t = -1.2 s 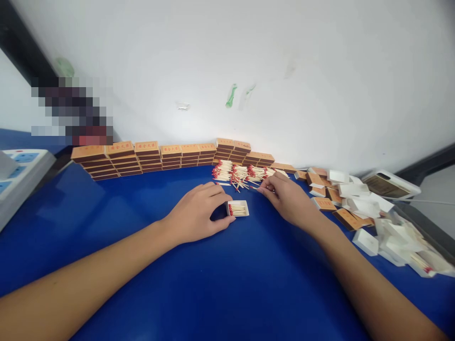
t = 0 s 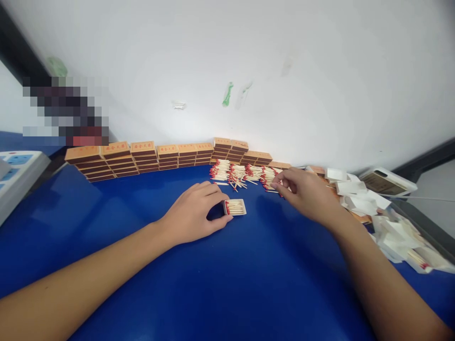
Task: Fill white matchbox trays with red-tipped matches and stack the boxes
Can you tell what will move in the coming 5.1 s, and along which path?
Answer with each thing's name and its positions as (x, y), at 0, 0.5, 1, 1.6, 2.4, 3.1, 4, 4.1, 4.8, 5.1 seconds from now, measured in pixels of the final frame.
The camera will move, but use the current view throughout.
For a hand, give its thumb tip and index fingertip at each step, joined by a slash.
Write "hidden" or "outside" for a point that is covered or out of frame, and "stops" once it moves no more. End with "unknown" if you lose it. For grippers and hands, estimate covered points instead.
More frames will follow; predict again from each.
red-tipped match: hidden hidden (273, 190) (265, 194) (236, 205) (235, 206) hidden hidden hidden hidden
red-tipped match: hidden hidden hidden hidden hidden hidden hidden hidden (261, 189) (235, 205)
right hand: (274, 182)/(276, 188) (273, 190)/(275, 191) (275, 189)/(276, 193) (270, 191)/(271, 193) (244, 204)/(242, 207) (244, 205)/(243, 209) (273, 185)/(273, 188) (275, 186)/(275, 190) (263, 188)/(265, 192) (244, 205)/(243, 209)

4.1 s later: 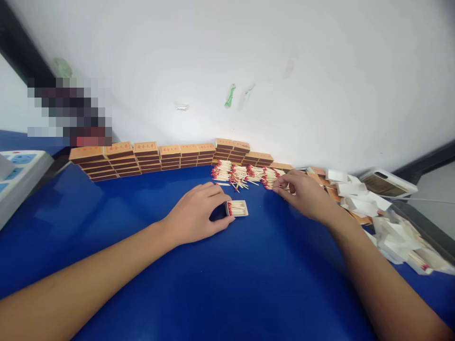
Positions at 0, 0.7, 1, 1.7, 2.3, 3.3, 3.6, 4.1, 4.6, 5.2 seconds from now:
red-tipped match: hidden (262, 190) (237, 205) hidden hidden hidden hidden hidden hidden hidden
red-tipped match: hidden hidden hidden hidden hidden (265, 192) (264, 192) (263, 193) (239, 202) (238, 206)
right hand: (276, 187)/(276, 191) (265, 189)/(266, 193) (246, 206)/(244, 209) (275, 187)/(274, 190) (274, 187)/(273, 189) (267, 189)/(268, 193) (266, 190)/(268, 194) (267, 191)/(268, 194) (249, 201)/(249, 206) (246, 205)/(246, 209)

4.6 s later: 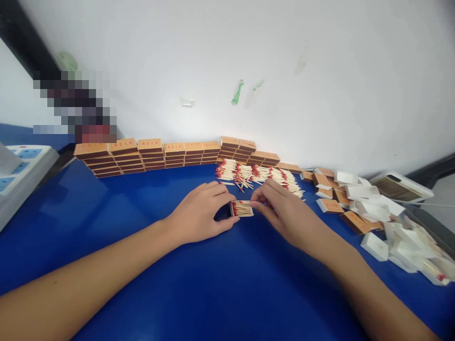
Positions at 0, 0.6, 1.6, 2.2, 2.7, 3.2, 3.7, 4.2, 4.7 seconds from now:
red-tipped match: hidden hidden hidden hidden hidden (274, 187) (242, 205) hidden hidden
right hand: (254, 202)/(255, 207) (252, 206)/(251, 210) (246, 211)/(249, 218) (282, 187)/(281, 188) (281, 187)/(283, 189) (278, 186)/(280, 190) (247, 204)/(244, 206) (246, 203)/(246, 207) (254, 190)/(253, 192)

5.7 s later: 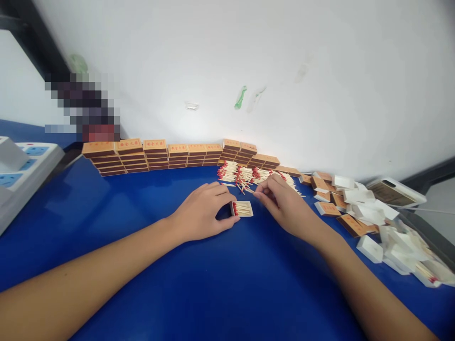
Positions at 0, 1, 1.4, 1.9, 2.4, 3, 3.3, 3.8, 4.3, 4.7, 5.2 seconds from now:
red-tipped match: hidden hidden (244, 188) (245, 204) hidden hidden hidden hidden hidden hidden hidden
red-tipped match: hidden hidden hidden hidden hidden hidden hidden hidden (248, 189) (250, 188) (240, 209)
right hand: (256, 192)/(257, 196) (251, 188)/(256, 195) (243, 188)/(249, 194) (250, 203)/(255, 207) (248, 205)/(247, 206) (242, 184)/(250, 195) (250, 187)/(243, 186) (248, 190)/(246, 190) (249, 191)/(250, 192) (253, 188)/(254, 192) (245, 209)/(246, 214)

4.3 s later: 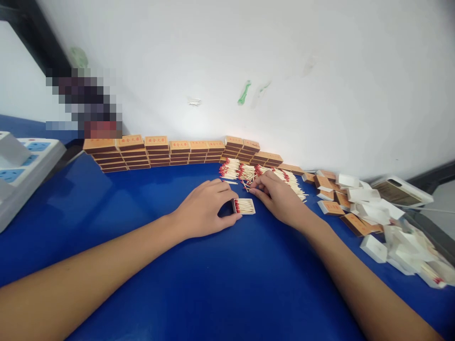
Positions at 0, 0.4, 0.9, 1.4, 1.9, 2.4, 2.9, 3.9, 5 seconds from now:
red-tipped match: (250, 187) (252, 186) (243, 207) hidden hidden hidden hidden hidden hidden
red-tipped match: hidden hidden hidden hidden (245, 185) (246, 186) (247, 187) (250, 189) (244, 206)
right hand: (252, 189)/(252, 190) (256, 186)/(257, 190) (247, 207)/(248, 212) (250, 197)/(254, 201) (248, 188)/(251, 191) (253, 189)/(254, 189) (254, 188)/(254, 190) (256, 190)/(257, 193) (252, 207)/(253, 212)

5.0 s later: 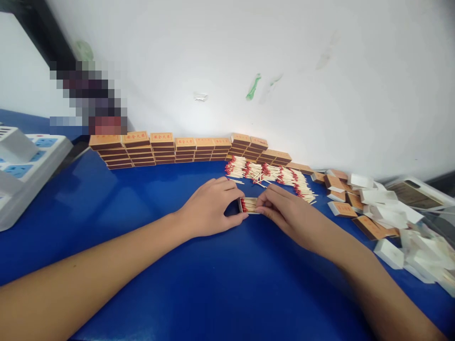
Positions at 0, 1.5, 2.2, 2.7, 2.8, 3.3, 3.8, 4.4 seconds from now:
red-tipped match: hidden (264, 185) (263, 185) (263, 187) (263, 189) (252, 201) (251, 203) hidden
right hand: (259, 207)/(260, 211) (270, 186)/(273, 191) (270, 185)/(272, 189) (272, 187)/(273, 192) (273, 188)/(274, 194) (264, 199)/(265, 207) (261, 202)/(257, 204) (257, 202)/(249, 205)

